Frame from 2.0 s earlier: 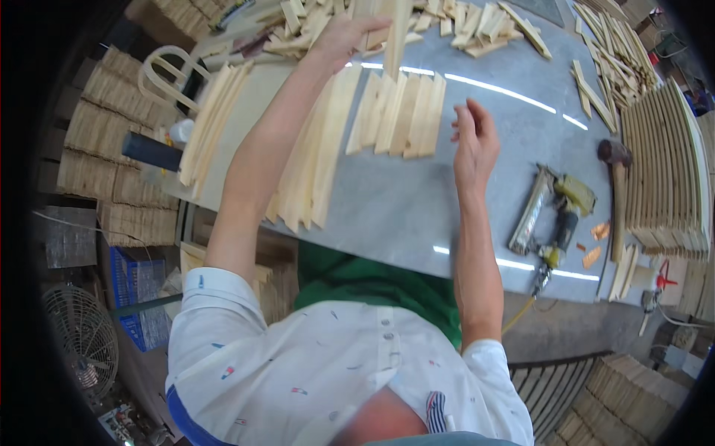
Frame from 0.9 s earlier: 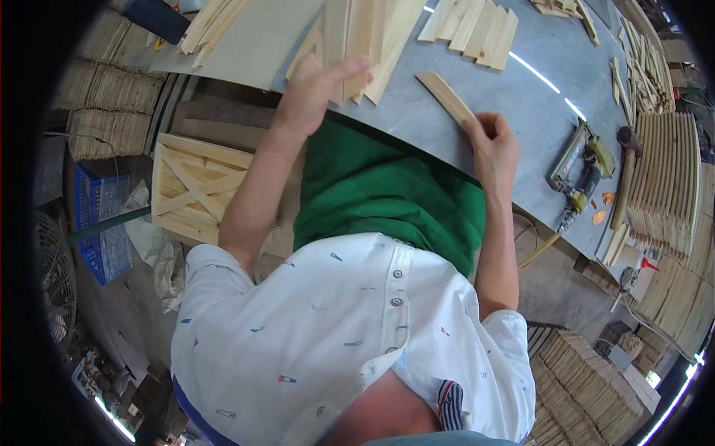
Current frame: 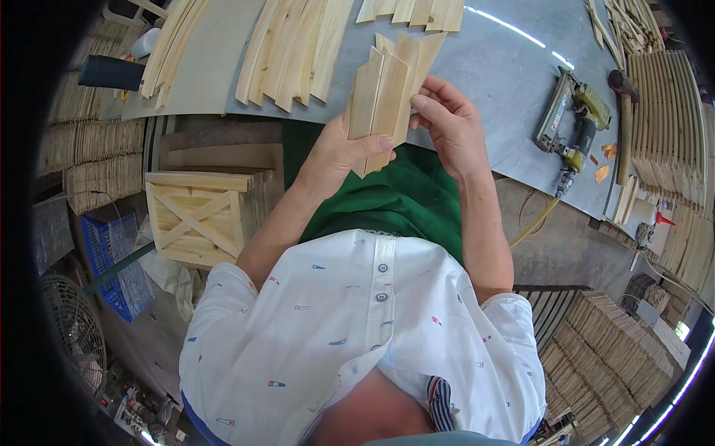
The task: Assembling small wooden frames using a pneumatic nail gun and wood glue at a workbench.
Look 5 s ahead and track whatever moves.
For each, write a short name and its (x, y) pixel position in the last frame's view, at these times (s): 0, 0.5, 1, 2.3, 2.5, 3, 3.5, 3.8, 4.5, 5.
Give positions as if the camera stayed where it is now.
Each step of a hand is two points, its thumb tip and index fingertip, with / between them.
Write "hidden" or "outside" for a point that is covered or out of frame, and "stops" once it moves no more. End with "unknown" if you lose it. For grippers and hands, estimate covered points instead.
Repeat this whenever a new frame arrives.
bunch of short wooden slats: (378, 109) (375, 110) (363, 106) (388, 95) (391, 101) (382, 97) (400, 117) (431, 121) (416, 114) (410, 110)
short angle-cut wooden slat: (422, 67) (445, 61) (425, 70) stops
short angle-cut wooden slat: hidden (420, 92) (411, 89) (443, 76) stops
short angle-cut wooden slat: hidden hidden hidden (437, 101) (444, 101) (473, 96) (460, 92) stops
left hand: (392, 137)/(391, 114) (393, 138)/(389, 115) (381, 132)/(380, 114) (406, 129)/(410, 110) (409, 134)/(410, 115) (381, 101)/(399, 104) (400, 123)/(413, 125) (439, 148)/(433, 127) (427, 127)/(442, 124) (430, 124)/(437, 116)
right hand: (419, 93)/(408, 79) (437, 85)/(435, 81) (442, 74)/(450, 49) (448, 93)/(448, 95) (456, 92)/(454, 88) (484, 119)/(480, 104) (476, 121)/(478, 104) (433, 136)/(448, 129) (501, 105)/(490, 91) (497, 102)/(501, 94)

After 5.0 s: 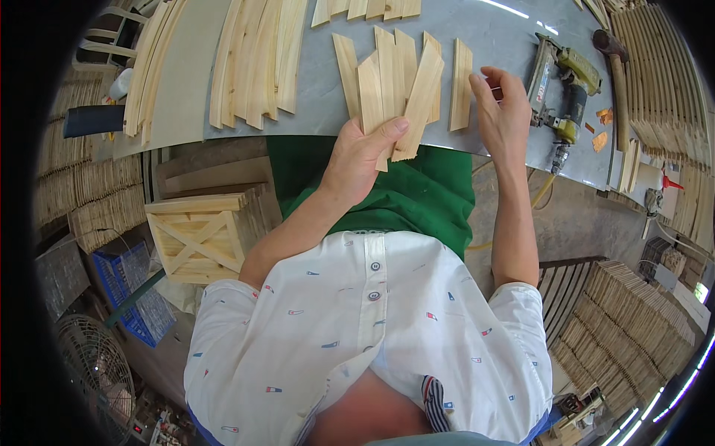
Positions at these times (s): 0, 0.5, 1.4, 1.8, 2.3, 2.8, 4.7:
bunch of short wooden slats: (378, 106) (388, 103) (518, 178) (630, 164) stops
short angle-cut wooden slat: (460, 85) (460, 85) (460, 85) (460, 85) (460, 85) (439, 80) (444, 81)
short angle-cut wooden slat: (419, 100) (485, 87) (476, 93) (476, 93) (476, 93) (457, 70) (444, 83)
left hand: (402, 117)/(411, 106) (405, 118)/(413, 107) (522, 199)/(518, 210) (449, 208)/(459, 198) (363, 147)/(364, 118) (359, 104)/(357, 69) unknown
right hand: (473, 81)/(478, 72) (492, 76)/(487, 71) (542, 171)/(533, 153) (627, 158)/(632, 164) (587, 121)/(588, 109) (449, 100)/(462, 73) (678, 341)/(690, 319)

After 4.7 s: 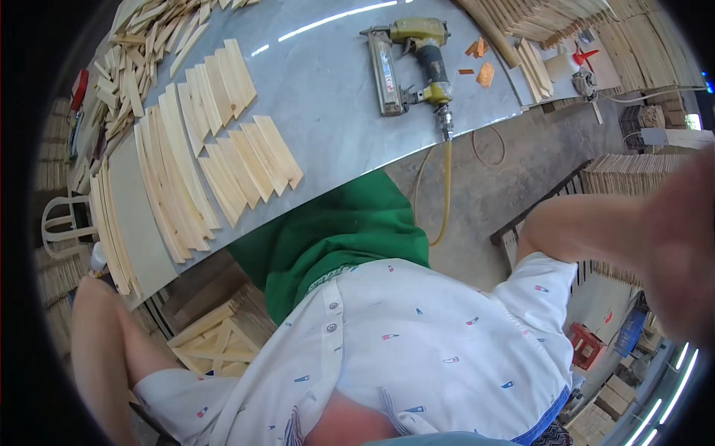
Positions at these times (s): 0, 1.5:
left hand: (111, 222)/(84, 182) (125, 334)/(96, 305)
right hand: (682, 204)/(679, 174) (572, 64)/(585, 71)

